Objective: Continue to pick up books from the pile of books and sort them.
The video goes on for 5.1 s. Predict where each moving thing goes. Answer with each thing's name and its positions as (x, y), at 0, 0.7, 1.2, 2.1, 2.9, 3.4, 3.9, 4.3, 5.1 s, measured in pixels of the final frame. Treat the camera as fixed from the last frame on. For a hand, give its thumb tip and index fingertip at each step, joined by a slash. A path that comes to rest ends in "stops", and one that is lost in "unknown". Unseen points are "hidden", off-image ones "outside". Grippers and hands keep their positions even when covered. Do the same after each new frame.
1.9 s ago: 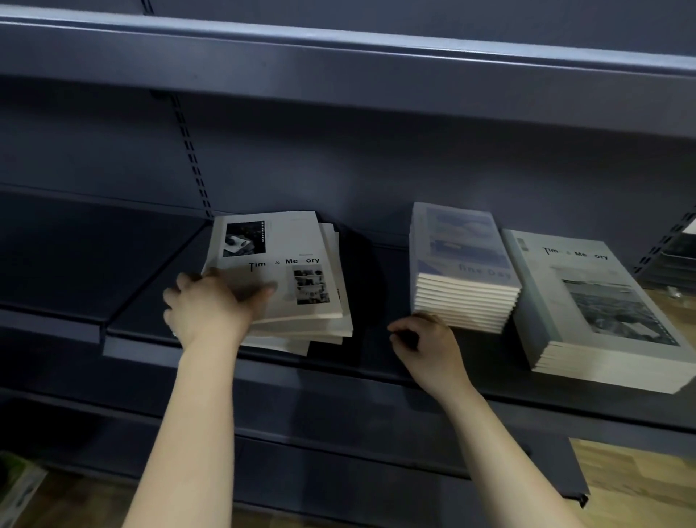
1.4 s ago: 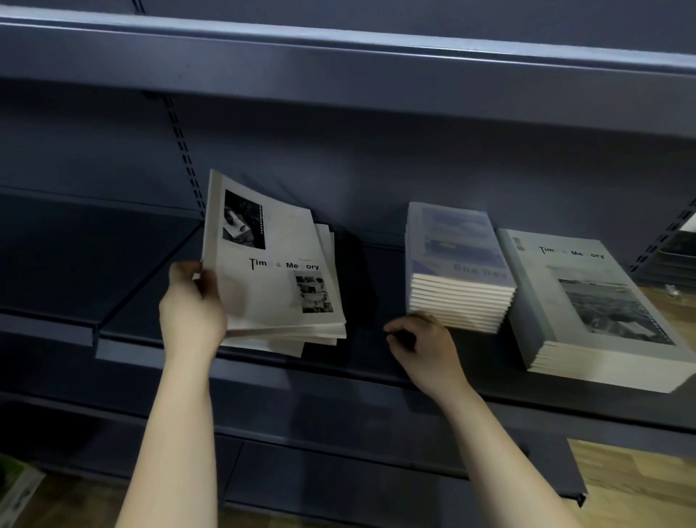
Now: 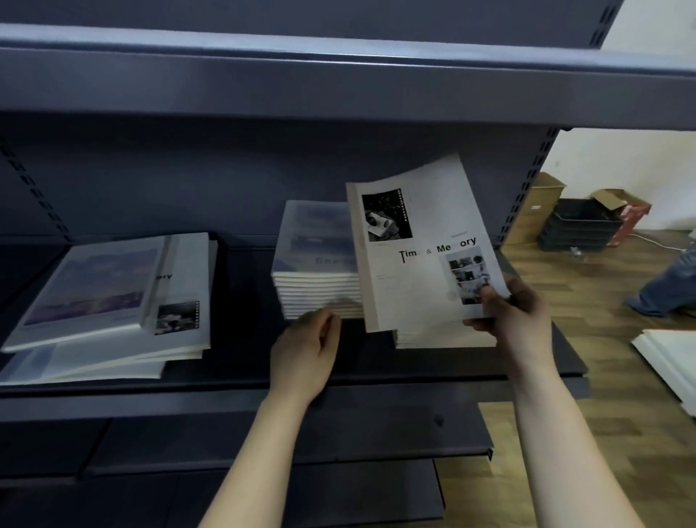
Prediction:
large white Time & Memory notebook with tan spine: (424, 250) (456, 271) (456, 273) (448, 265) stops
small notebook with purple lantern cover: (92, 290) (92, 290) (92, 290) (92, 290) (92, 290) (92, 290) (92, 290) (92, 290) (109, 284)
left hand: (336, 317)/(336, 331) (366, 328)/(362, 334) (363, 329)/(360, 333) (358, 337)/(359, 336) (356, 338)/(356, 338) (300, 317)/(298, 323) (201, 309)/(204, 311) (119, 314)/(118, 315) (90, 302)/(36, 313)
right hand: (484, 289)/(479, 277) (520, 297)/(519, 304) (482, 329)/(496, 298) (475, 319)/(487, 284) (484, 304)/(487, 297) (406, 311)/(401, 306) (314, 318)/(309, 310) (275, 338)/(271, 330) (271, 344)/(267, 334)

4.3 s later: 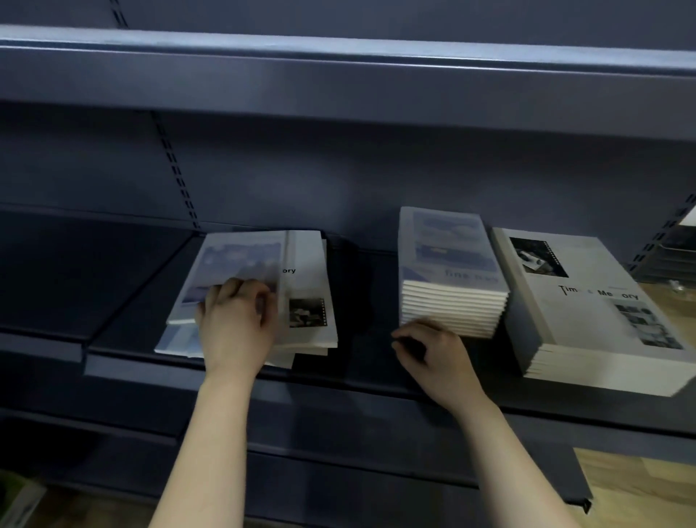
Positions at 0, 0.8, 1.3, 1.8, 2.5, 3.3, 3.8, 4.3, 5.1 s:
small notebook with purple lantern cover: (232, 274) (242, 272) (304, 236) (435, 236) (457, 266) (448, 247) stops
left hand: (260, 304)/(259, 304) (237, 289)/(191, 293) (240, 265)/(250, 259) (372, 264)/(385, 259) (390, 318)/(392, 321) (389, 318)/(391, 321) (390, 320)/(391, 322) (392, 318)/(391, 313) (305, 319)/(307, 307)
right hand: (396, 346)/(392, 338) (387, 350)/(384, 340) (391, 326)/(384, 315) (486, 292)/(480, 277) (460, 321)/(481, 281) (458, 290)/(471, 260) (458, 283)/(473, 253) (460, 285)/(473, 258) (402, 340)/(395, 326)

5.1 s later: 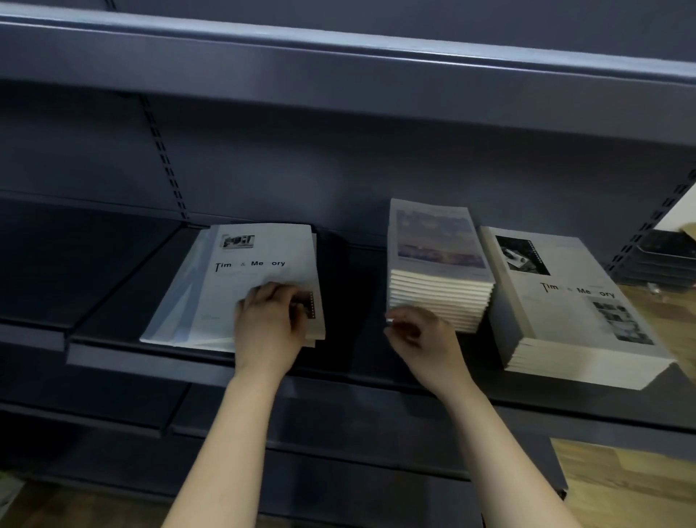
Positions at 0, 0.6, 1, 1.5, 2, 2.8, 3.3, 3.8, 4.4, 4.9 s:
large white Time & Memory notebook with blue spine: (258, 280) (259, 278) (263, 269) (293, 234) (425, 245) (591, 291) (567, 300) (579, 304) (577, 297) (575, 289)
left hand: (294, 311)/(296, 300) (254, 289)/(197, 280) (204, 267)/(189, 260) (226, 263)/(221, 254) (359, 271)/(360, 259) (466, 335)/(466, 340) (465, 341)/(462, 343) (462, 343)/(460, 345) stops
right hand: (389, 332)/(383, 319) (371, 341)/(366, 327) (371, 341)/(365, 327) (379, 314)/(368, 317) (469, 315)/(477, 294) (654, 332)/(661, 321) (641, 333)/(641, 338) (627, 355)/(638, 344) (615, 369)/(632, 326) (622, 354)/(626, 316)

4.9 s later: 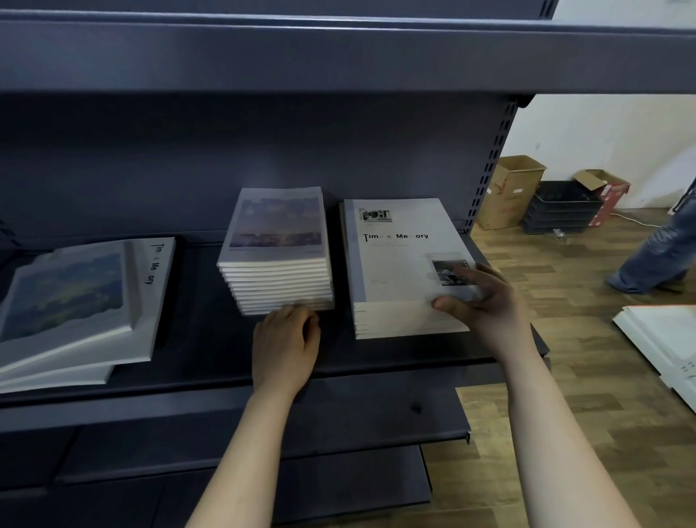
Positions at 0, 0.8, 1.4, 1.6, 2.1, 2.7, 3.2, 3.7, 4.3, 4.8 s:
small notebook with blue lantern cover: (63, 300) (63, 300) (63, 300) (63, 300) (63, 300) (63, 300) (65, 297) (69, 288) (173, 242) (270, 242)
left hand: (310, 321)/(314, 323) (310, 321)/(314, 324) (311, 319)/(317, 319) (296, 317)/(298, 325) (202, 308)/(209, 310) (74, 327)/(73, 313) (81, 318)/(13, 316) (42, 299)/outside (109, 266)/(95, 255) (203, 296)/(215, 292)
right hand: (434, 302)/(450, 265) (432, 298)/(449, 263) (431, 298)/(445, 271) (428, 291)/(429, 285) (325, 291)/(318, 286) (230, 329)/(223, 323) (228, 340)/(220, 334) (226, 339)/(216, 333) (227, 293)/(220, 275) (306, 263)/(296, 263)

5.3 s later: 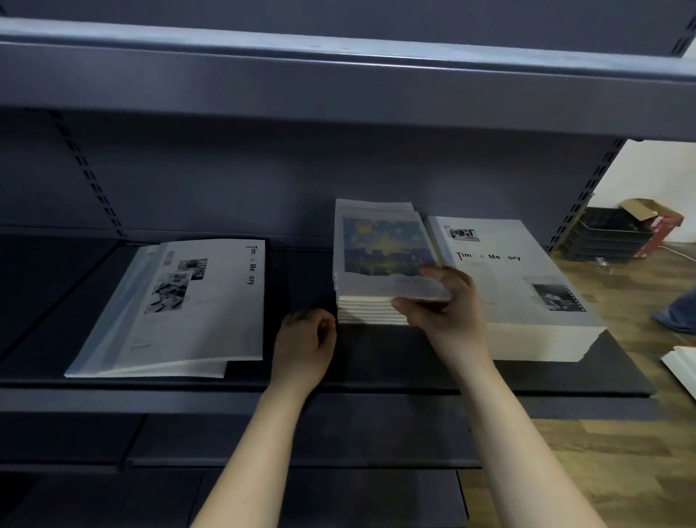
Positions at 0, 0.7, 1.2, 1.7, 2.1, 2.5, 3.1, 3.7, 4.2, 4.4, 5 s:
small notebook with blue lantern cover: (388, 251) (381, 234) stops
large white notebook with vertical title and grey spine: (197, 298) (197, 298) (197, 298) (197, 298) (197, 298) (197, 298) (209, 296) (259, 235) (413, 227) (470, 221) (517, 267)
left hand: (329, 324)/(334, 321) (327, 328)/(333, 325) (329, 327)/(335, 324) (328, 328)/(334, 325) (293, 322)/(298, 315) (182, 323)/(166, 321) (146, 306)/(122, 309) (175, 291)/(172, 287) (341, 280)/(348, 274) (376, 294)/(394, 304) (422, 336)/(424, 334)
right hand: (391, 302)/(417, 270) (388, 277)/(408, 252) (386, 274)/(407, 249) (399, 280)/(409, 262) (358, 317)/(356, 314) (317, 345)/(311, 337) (316, 346)/(309, 339) (330, 312)/(325, 302) (469, 298)/(467, 283) (523, 294)/(522, 281) (576, 299)/(574, 309)

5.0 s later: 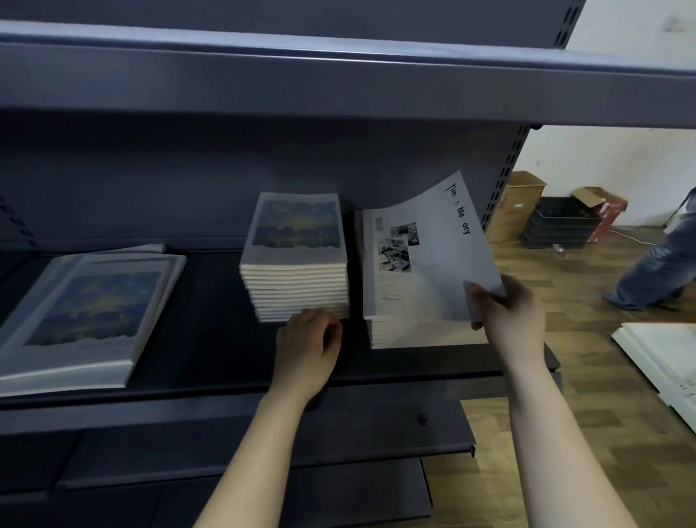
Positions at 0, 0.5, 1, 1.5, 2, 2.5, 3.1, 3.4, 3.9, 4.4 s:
small notebook with blue lantern cover: (92, 311) (92, 311) (92, 311) (92, 311) (92, 311) (92, 311) (92, 311) (92, 311) (92, 311) (110, 308)
left hand: (337, 328)/(341, 327) (337, 330)/(341, 327) (337, 334)/(340, 328) (337, 333)/(340, 328) (337, 333)/(340, 328) (332, 336)/(336, 332) (247, 330)/(248, 329) (190, 330)/(190, 325) (109, 331)/(60, 323) (99, 319)/(39, 321)
right hand: (473, 282)/(472, 292) (473, 283)/(484, 291) (436, 317)/(459, 276) (441, 311)/(459, 276) (441, 312)/(459, 279) (447, 302)/(457, 288) (350, 302)/(345, 297) (291, 309)/(287, 306) (239, 341)/(232, 335) (243, 345)/(235, 339)

